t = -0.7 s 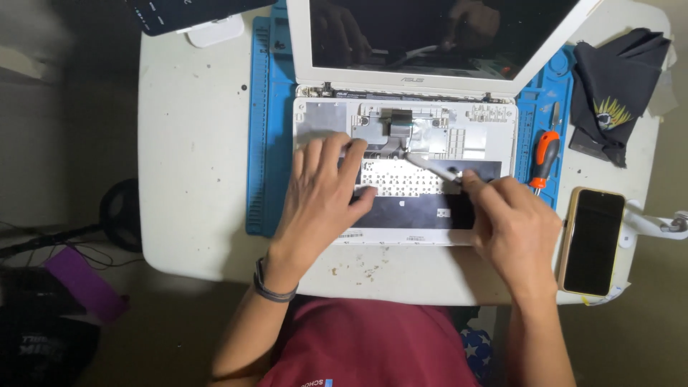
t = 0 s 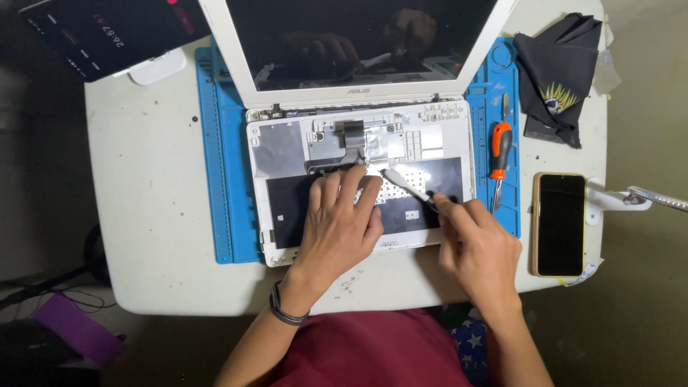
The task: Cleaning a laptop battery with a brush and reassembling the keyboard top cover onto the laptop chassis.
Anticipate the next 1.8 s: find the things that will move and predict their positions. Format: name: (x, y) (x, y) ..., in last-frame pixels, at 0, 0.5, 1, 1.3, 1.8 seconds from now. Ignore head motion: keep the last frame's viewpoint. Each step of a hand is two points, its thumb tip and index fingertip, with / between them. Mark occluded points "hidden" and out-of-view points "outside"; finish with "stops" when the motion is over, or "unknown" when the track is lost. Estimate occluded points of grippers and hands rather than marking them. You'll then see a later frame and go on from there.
small white-headed brush: (417, 193) (431, 152) (437, 171) (439, 159) (443, 169)
left hand: (374, 209)/(379, 183) (377, 212)/(378, 187) (402, 210)/(396, 168) stops
right hand: (451, 215)/(437, 206) (454, 184)/(444, 169) (449, 218)/(437, 184) (449, 205)/(438, 169) (453, 217)/(446, 180)

